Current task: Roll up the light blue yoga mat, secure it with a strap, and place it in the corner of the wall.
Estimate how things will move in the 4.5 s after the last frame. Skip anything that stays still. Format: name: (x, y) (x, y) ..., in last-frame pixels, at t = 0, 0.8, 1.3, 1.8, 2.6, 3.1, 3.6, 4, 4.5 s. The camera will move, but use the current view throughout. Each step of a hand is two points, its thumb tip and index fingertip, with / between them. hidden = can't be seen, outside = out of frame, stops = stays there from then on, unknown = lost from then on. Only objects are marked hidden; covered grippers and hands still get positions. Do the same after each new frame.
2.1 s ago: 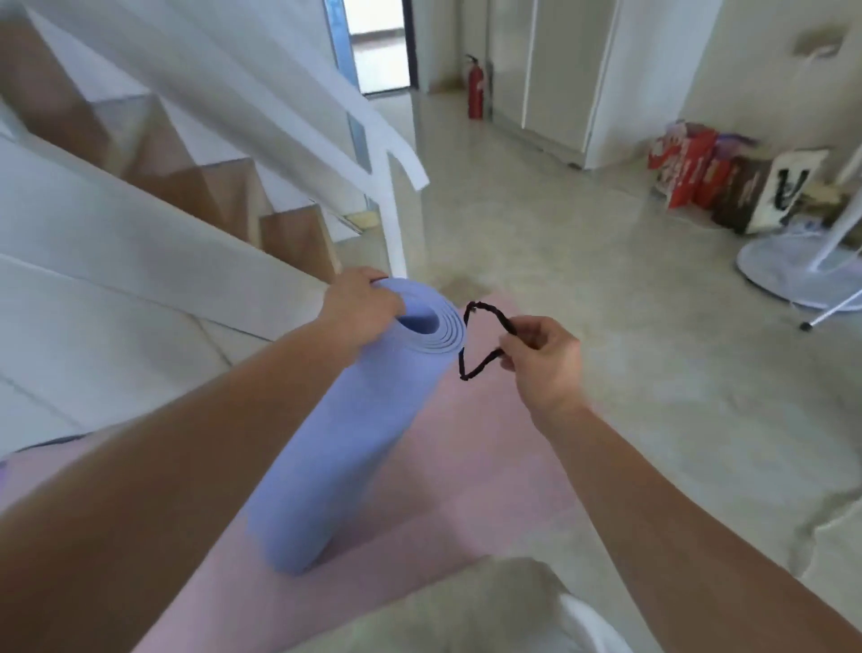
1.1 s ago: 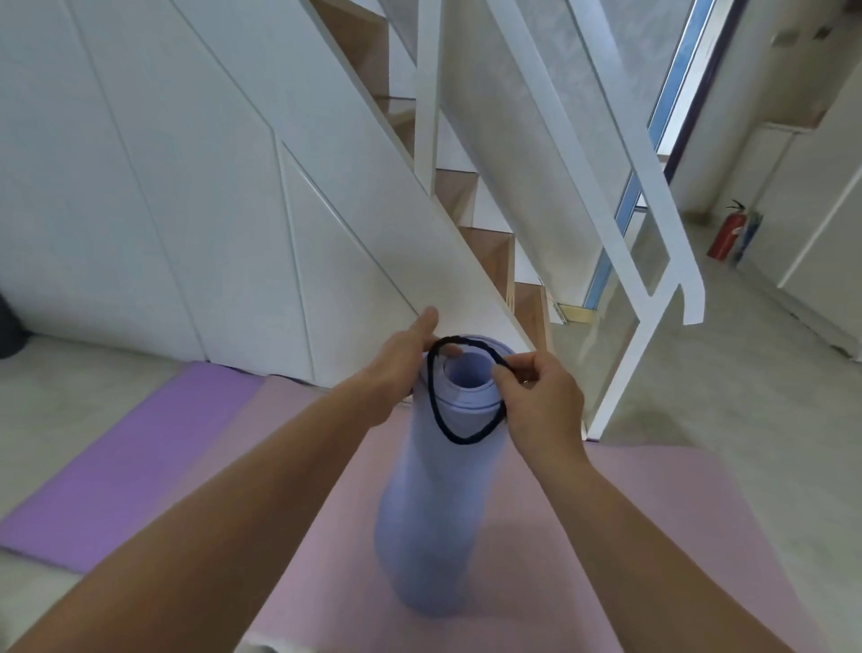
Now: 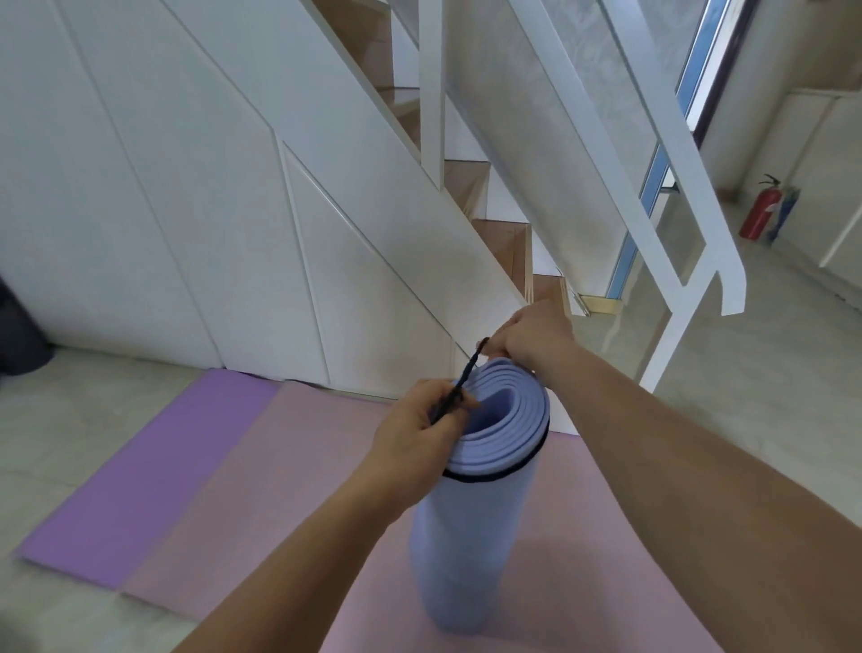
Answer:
light blue yoga mat: (474, 505) (478, 529) (447, 530) (430, 505) (442, 476) (453, 472) (463, 471) (501, 453) (525, 480)
black elastic strap loop: (493, 438) (484, 445) (466, 472) (472, 448) (442, 447) (461, 468) (456, 530) (488, 505) (462, 527)
left hand: (469, 406)/(480, 401) (440, 449)/(428, 412) (412, 481)/(494, 459) (452, 492)/(441, 420) (402, 408)/(403, 401) (411, 441)/(412, 441) (415, 496)/(405, 514) (449, 483)/(450, 480) (468, 385)/(469, 391)
right hand: (483, 355)/(497, 349) (508, 388)/(517, 394) (473, 400)/(490, 402) (526, 442)/(531, 447) (498, 448)/(495, 451) (517, 441)/(514, 451) (511, 516)/(507, 524) (554, 444)/(541, 442) (499, 349)/(495, 320)

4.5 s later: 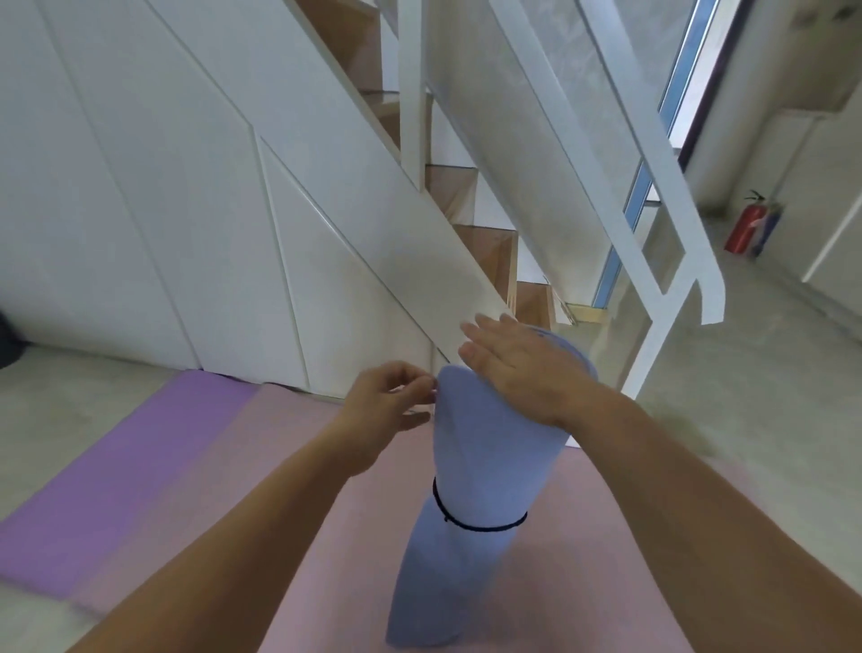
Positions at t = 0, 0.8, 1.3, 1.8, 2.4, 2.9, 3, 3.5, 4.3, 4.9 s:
light blue yoga mat: (485, 487) (444, 499) (436, 496) (406, 485) (418, 485) (427, 478) (429, 469) (430, 431) (418, 455) (399, 377)
black elastic strap loop: (475, 526) (475, 526) (475, 526) (475, 526) (475, 526) (421, 535) (424, 527) (431, 485) (412, 523) (400, 390)
left hand: (431, 387)/(432, 392) (402, 431)/(405, 420) (402, 415)/(403, 398) (395, 339)/(380, 315) (372, 450)/(396, 408) (377, 520)/(396, 487) (375, 516)/(398, 485) (397, 482)/(389, 479) (386, 495)/(403, 442) (392, 298)/(393, 322)
right hand: (460, 348)/(461, 320) (425, 381)/(456, 406) (434, 382)/(440, 395) (423, 331)/(425, 306) (436, 351)/(446, 328) (472, 478)/(453, 484) (464, 505)/(450, 512) (471, 461)/(465, 468) (449, 520)/(440, 459) (393, 316)/(402, 322)

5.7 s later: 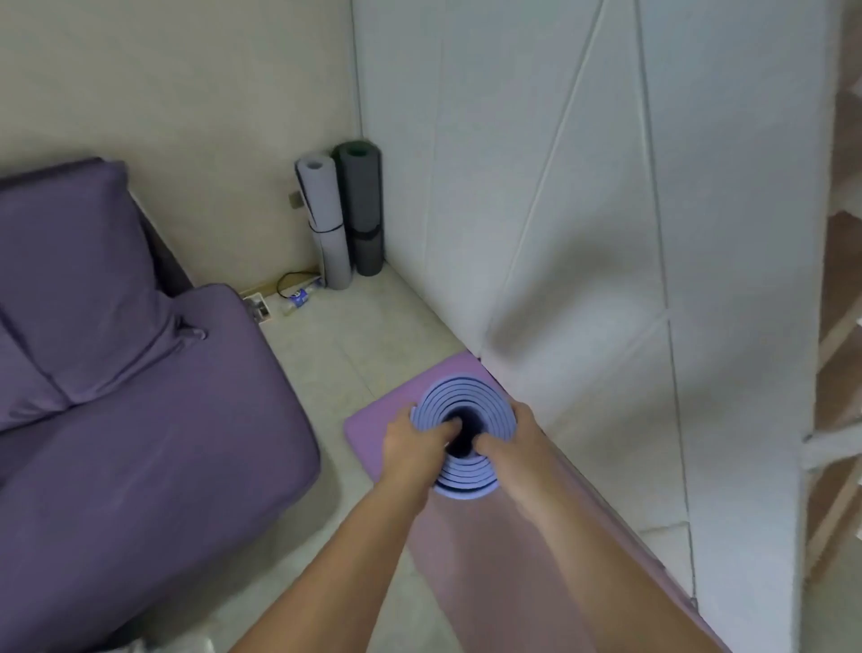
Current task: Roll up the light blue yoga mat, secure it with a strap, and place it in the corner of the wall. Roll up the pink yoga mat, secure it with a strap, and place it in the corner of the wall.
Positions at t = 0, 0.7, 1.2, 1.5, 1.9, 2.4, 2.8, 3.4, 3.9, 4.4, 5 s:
light blue yoga mat: (463, 438) (383, 264) (365, 223) (376, 231) (394, 231) (389, 218) (396, 219) (390, 214) (377, 222) stops
left hand: (461, 422)/(444, 413) (354, 206)/(340, 214) (320, 151)/(321, 172) (339, 154)/(337, 186) (362, 166)/(359, 189) (367, 171)/(357, 183) (372, 170)/(364, 182) (360, 167)/(350, 184) (318, 136)/(320, 140) (299, 118)/(302, 121) (428, 245)/(431, 252)
right hand: (467, 440)/(489, 409) (369, 208)/(372, 198) (336, 158)/(342, 157) (351, 159)/(355, 165) (377, 181)/(379, 177) (367, 168)/(381, 173) (379, 176)/(389, 178) (372, 165)/(383, 157) (344, 137)/(352, 129) (340, 106)/(353, 99) (477, 264)/(493, 258)

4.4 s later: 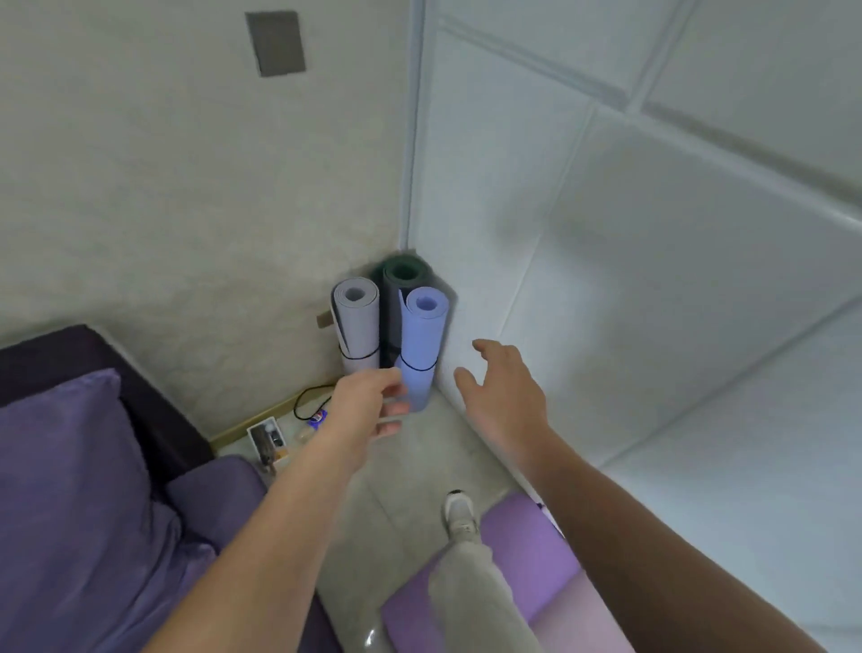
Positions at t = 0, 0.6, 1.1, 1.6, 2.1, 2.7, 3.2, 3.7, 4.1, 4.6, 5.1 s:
pink yoga mat: (582, 622) (582, 622) (582, 622) (582, 622) (582, 622) (582, 622) outside outside outside outside outside
left hand: (397, 376)/(400, 379) outside outside unknown
right hand: (464, 365)/(476, 340) outside outside unknown

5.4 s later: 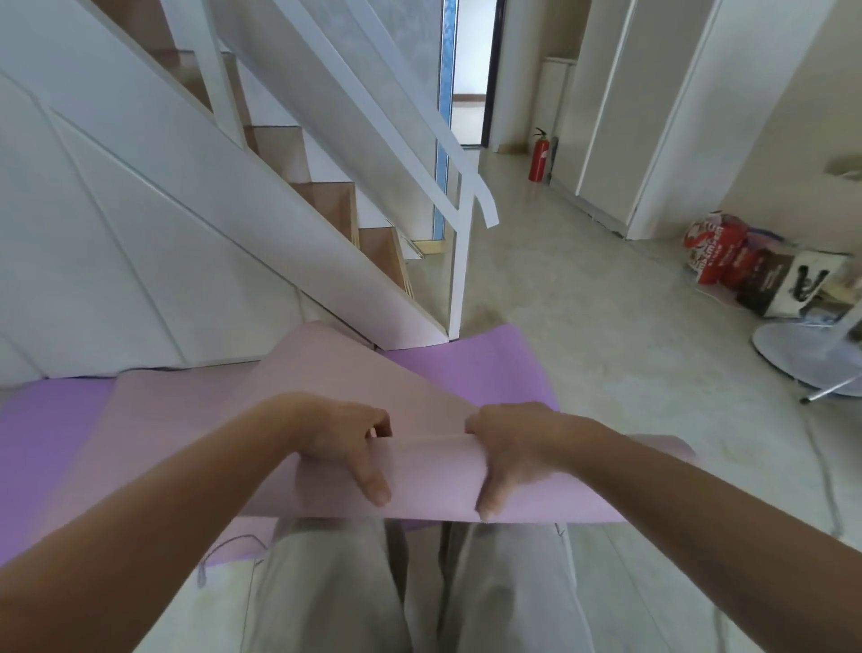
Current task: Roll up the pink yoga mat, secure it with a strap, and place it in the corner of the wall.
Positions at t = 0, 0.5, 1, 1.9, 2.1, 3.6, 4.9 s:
pink yoga mat: (364, 431) (342, 424) (348, 458) (371, 420) (381, 454) (370, 495) (367, 487)
left hand: (380, 503)/(384, 451) (391, 466)/(383, 411) (390, 526)/(388, 464) (426, 486)/(414, 469) (438, 520)/(427, 522) (399, 568)/(386, 559) (369, 529)/(375, 493)
right hand: (486, 518)/(476, 455) (466, 491)/(464, 425) (487, 505)/(488, 471) (483, 488)/(514, 492) (501, 528)/(533, 533) (508, 554)/(538, 568) (530, 528)/(544, 531)

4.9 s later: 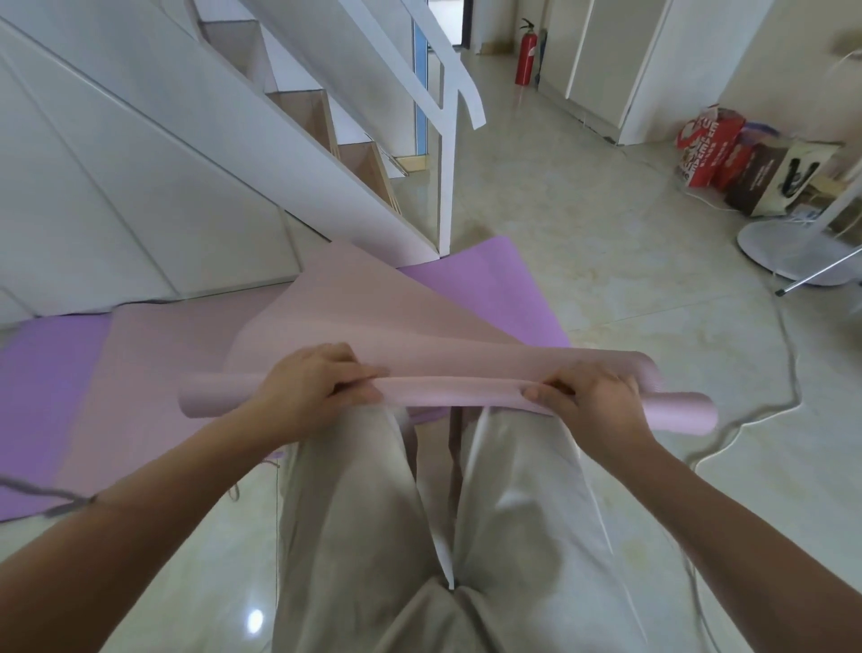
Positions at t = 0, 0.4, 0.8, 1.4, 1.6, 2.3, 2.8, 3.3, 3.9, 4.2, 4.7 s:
pink yoga mat: (377, 357) (378, 346) (374, 336) (382, 364) (380, 362) (434, 327) (426, 332) (414, 322) (412, 308) (417, 377) (419, 422)
left hand: (384, 385)/(385, 366) (375, 402)/(362, 374) (373, 350)/(365, 333) (366, 385)/(365, 384) (372, 419)/(356, 384) (382, 375)/(366, 367) (371, 346)/(360, 344) (388, 362)/(364, 352) (359, 375)/(349, 316) (382, 500)/(377, 430) (391, 575)/(362, 514)
right hand: (526, 378)/(538, 386) (532, 388)/(549, 381) (539, 354)/(538, 349) (555, 381)/(558, 379) (557, 355)/(564, 367) (537, 346)/(561, 377) (529, 341)/(540, 363) (509, 330)/(535, 345) (505, 330)/(523, 318) (524, 437)/(557, 432) (540, 459)/(575, 479)

